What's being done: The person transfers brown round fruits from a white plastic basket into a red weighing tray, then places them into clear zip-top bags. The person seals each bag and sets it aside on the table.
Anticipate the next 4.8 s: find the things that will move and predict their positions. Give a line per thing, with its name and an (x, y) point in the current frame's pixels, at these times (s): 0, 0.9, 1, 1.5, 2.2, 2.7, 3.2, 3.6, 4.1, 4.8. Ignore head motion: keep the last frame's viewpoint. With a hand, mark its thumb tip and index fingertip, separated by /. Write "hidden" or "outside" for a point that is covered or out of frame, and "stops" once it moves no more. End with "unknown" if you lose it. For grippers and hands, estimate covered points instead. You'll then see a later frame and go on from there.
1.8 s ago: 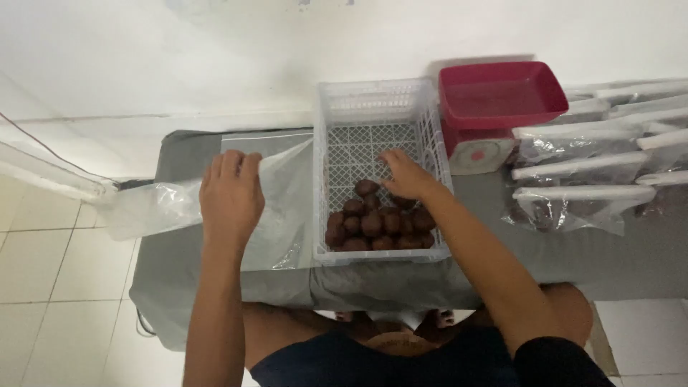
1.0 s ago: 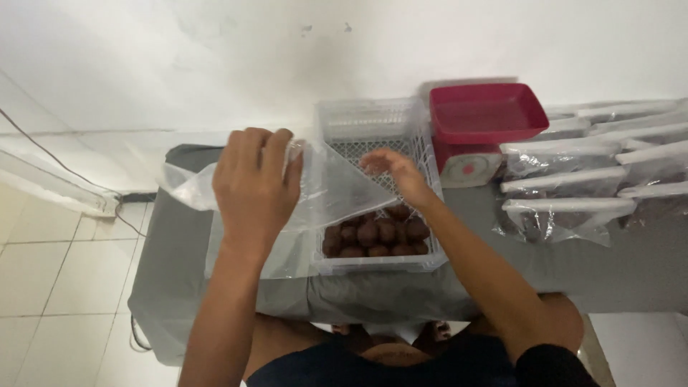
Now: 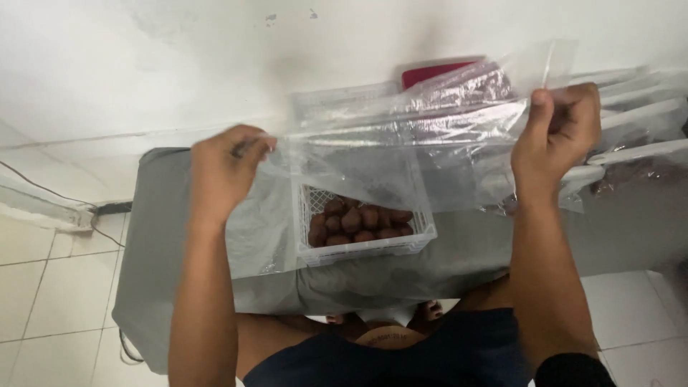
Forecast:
clear zip-top bag: (403, 145) (403, 149) (364, 170) (230, 153) (251, 229) (242, 233) stops
brown round fruit: hidden hidden hidden hidden hidden (351, 210) (349, 186) (429, 88) (438, 91) (440, 88)
left hand: (266, 140)/(274, 143) (328, 153)/(304, 135) (307, 153)/(296, 125) (165, 209)/(161, 206) (203, 249)/(202, 248) (252, 180)/(235, 165) (306, 177)/(287, 142) stops
right hand: (544, 93)/(545, 104) (462, 85)/(457, 83) (369, 84)/(356, 70) (186, 37)/(178, 44) (360, 155)/(361, 149) (338, 215)/(347, 202) (350, 203)/(341, 180) (419, 100)/(428, 70) (435, 99)/(432, 84) (368, 108)/(363, 102)

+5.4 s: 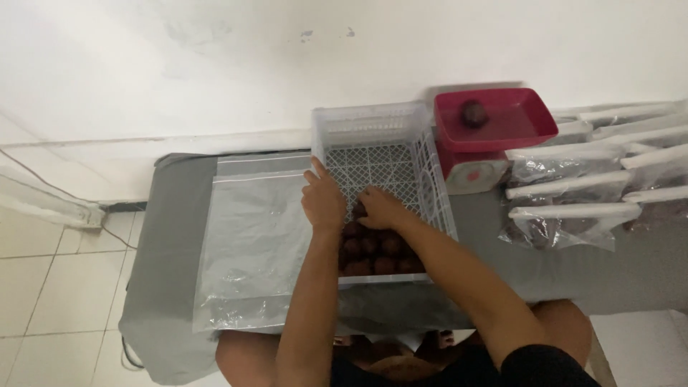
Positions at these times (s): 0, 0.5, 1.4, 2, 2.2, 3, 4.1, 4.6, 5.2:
brown round fruit: (361, 209) (385, 161) (484, 126) (499, 130) stops
brown round fruit: (390, 245) (390, 245) (390, 245) (390, 247) (387, 244) (483, 117) (454, 121) stops
brown round fruit: (402, 219) (402, 219) (402, 219) (402, 219) (402, 219) (402, 219) hidden (394, 215) (394, 202)
right hand: (357, 221)/(361, 201) (377, 165)/(382, 150) (487, 116)/(480, 107) (392, 256)/(390, 241) (397, 258)/(377, 234) (485, 129)/(487, 107) (375, 218)/(367, 203) (381, 213)/(374, 197) (383, 190)/(384, 204)

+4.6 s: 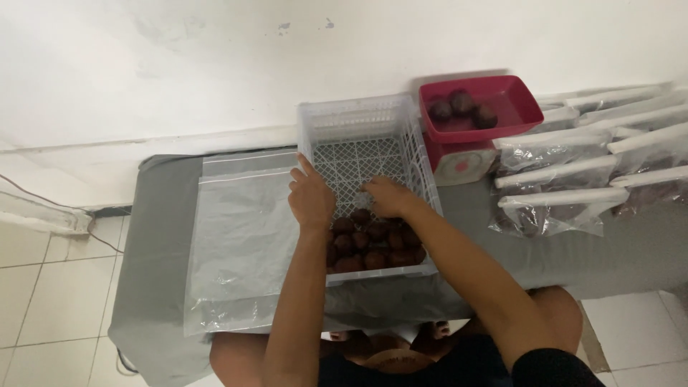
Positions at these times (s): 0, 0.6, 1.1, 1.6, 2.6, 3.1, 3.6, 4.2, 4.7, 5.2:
brown round fruit: (384, 206) (384, 194) (418, 136) (477, 100) (463, 119) stops
brown round fruit: (360, 216) (360, 216) (360, 216) (360, 216) (360, 216) (355, 217) (360, 207) (361, 195) stops
right hand: (371, 205)/(363, 190) (373, 182)/(374, 196) (416, 144)/(421, 119) (467, 108)/(476, 86) (358, 218)/(354, 204) (361, 228)/(354, 215) (353, 214)/(356, 208) (356, 204)/(352, 192) (359, 198)/(363, 195) (362, 201)/(361, 195)

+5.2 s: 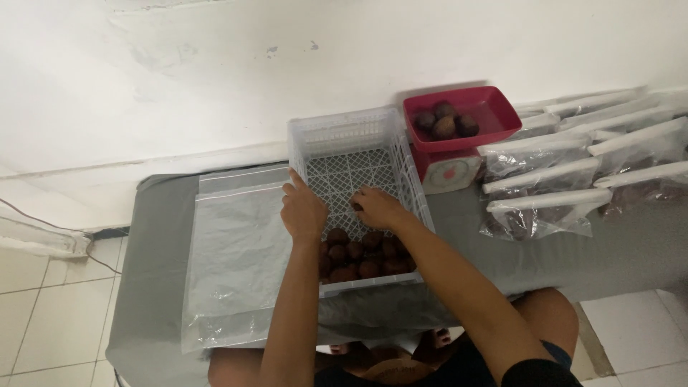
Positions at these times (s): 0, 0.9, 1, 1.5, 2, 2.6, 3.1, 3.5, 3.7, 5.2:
brown round fruit: (359, 204) (360, 201) (358, 200) (363, 187) (452, 106) (455, 105) (471, 112) stops
right hand: (355, 211)/(355, 206) (360, 210)/(355, 201) (357, 213)/(353, 199) (358, 179)/(354, 179) (440, 119)/(454, 95) (439, 108)/(445, 91) (360, 241)/(362, 235) (364, 233)/(363, 228) (363, 234)/(361, 228) (442, 124)/(444, 112)

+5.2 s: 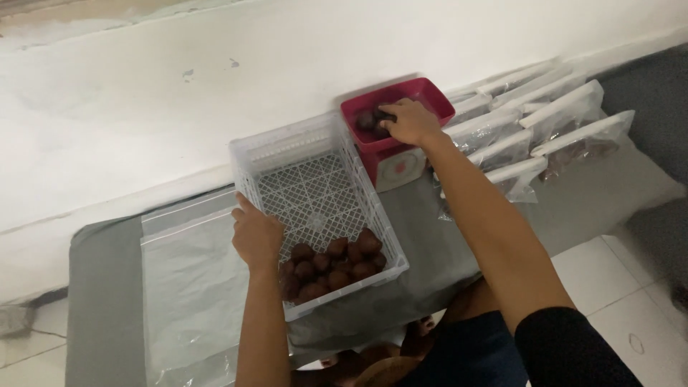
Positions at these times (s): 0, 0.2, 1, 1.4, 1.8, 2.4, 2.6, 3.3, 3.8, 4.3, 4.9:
clear zip-top bag: (196, 312) (196, 312) (196, 312) (196, 312) (196, 312) (196, 312) (196, 312) (185, 262) (470, 167) (545, 230) (601, 198)
left hand: (267, 220)/(238, 197) (268, 220)/(237, 197) (268, 222)/(238, 199) (265, 222)/(236, 200) (302, 212)/(293, 223) (226, 227)/(222, 215) (229, 275)/(204, 270) (186, 284)/(192, 271) (414, 188)/(430, 175) (507, 218)/(504, 187) (525, 178)/(526, 171)
right hand: (379, 121)/(380, 108) (381, 121)/(381, 108) (315, 156)/(322, 164) (308, 210)/(306, 209) (303, 207)/(315, 213) (319, 195)/(319, 206) (320, 184)/(330, 204) (414, 173)/(414, 198) (527, 184)/(505, 164) (561, 195)/(556, 190) (599, 179)/(600, 175)

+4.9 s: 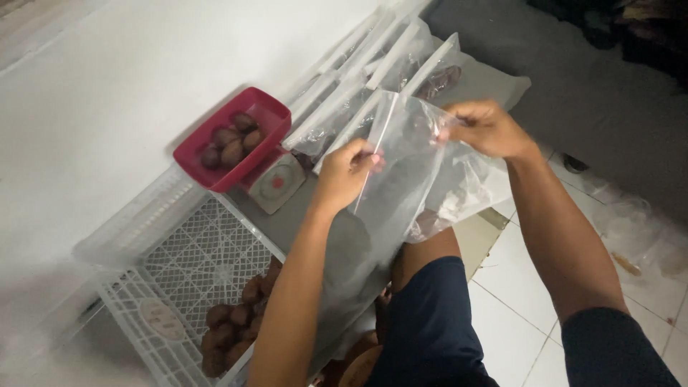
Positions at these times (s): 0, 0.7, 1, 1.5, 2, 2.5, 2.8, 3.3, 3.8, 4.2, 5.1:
clear zip-top bag: (425, 167) (362, 202) (359, 188) (338, 201) (361, 165) (348, 170) (343, 184) (306, 179) (148, 241) (158, 259) outside
left hand: (379, 158)/(377, 151) (337, 153)/(339, 168) (321, 187)/(282, 162) (264, 163)/(269, 155) (278, 177)/(270, 170) (270, 178)/(268, 191) (273, 186)/(270, 202) (251, 193)/(241, 184) (137, 242)/(114, 250) (138, 269)/(119, 272) outside
right hand: (433, 135)/(432, 131) (372, 172)/(370, 161) (402, 144)/(391, 138) (413, 194)/(400, 168) (446, 114)/(447, 97) (434, 115)/(428, 108) (425, 123)/(423, 133) (418, 134)/(411, 129) (339, 130)/(321, 128) (318, 138)/(314, 126) (199, 209)/(181, 186)

